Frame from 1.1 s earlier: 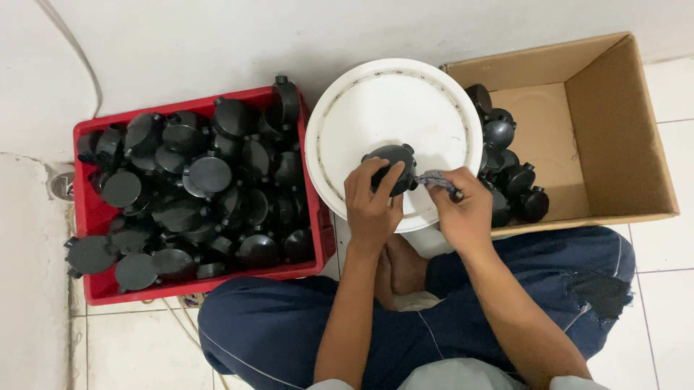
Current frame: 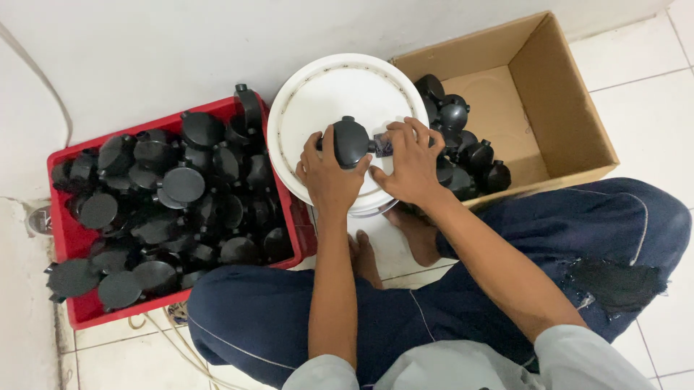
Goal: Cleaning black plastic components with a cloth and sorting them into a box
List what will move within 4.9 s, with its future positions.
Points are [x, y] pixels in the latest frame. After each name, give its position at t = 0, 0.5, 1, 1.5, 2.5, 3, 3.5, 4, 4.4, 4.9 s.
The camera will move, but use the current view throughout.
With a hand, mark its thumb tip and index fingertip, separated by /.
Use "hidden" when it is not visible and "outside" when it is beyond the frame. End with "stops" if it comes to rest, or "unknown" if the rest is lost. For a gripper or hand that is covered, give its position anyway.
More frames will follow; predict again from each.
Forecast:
small dark grey cloth: [383, 144] [383, 145] [383, 146] [395, 147] [419, 148] [419, 148] hidden hidden hidden hidden
round black plastic component: [349, 142] [351, 143] [354, 142] [361, 139] [545, 18] [522, 62] [519, 61] [524, 55] stops
left hand: [368, 159]/[331, 126] [358, 146]/[329, 129] [361, 146]/[332, 129] [341, 171]/[334, 129] [526, 28]/[507, 7] [507, 75]/[496, 59] [502, 86]/[494, 69] [493, 93]/[483, 78] [502, 99]/[494, 86] [517, 101]/[519, 101]
right hand: [373, 169]/[386, 143] [368, 170]/[379, 139] [372, 170]/[380, 140] [384, 158]/[386, 139] [555, 54]/[572, 36] [524, 93]/[531, 84] [512, 91]/[519, 85] [513, 105]/[519, 107] [523, 116]/[527, 118] [523, 102]/[521, 99]

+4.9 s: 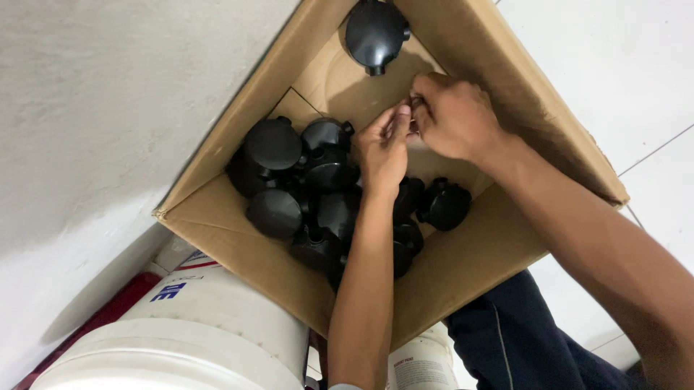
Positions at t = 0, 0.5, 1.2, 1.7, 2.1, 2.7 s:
round black plastic component: [324, 136] [324, 136] [324, 136] [324, 143] [379, 126] [423, 94]
round black plastic component: [330, 170] [330, 170] [332, 168] [340, 175] [344, 174] [342, 168]
left hand: [407, 111]/[410, 102] [375, 104]/[388, 91] [323, 179]/[302, 164] [346, 180]/[314, 163] [363, 171]/[337, 148] [409, 128]/[400, 98]
right hand: [418, 106]/[413, 92] [439, 7]/[417, 57] [367, 150]/[368, 127] [339, 147]/[347, 134] [394, 125]/[409, 111] [427, 119]/[441, 122]

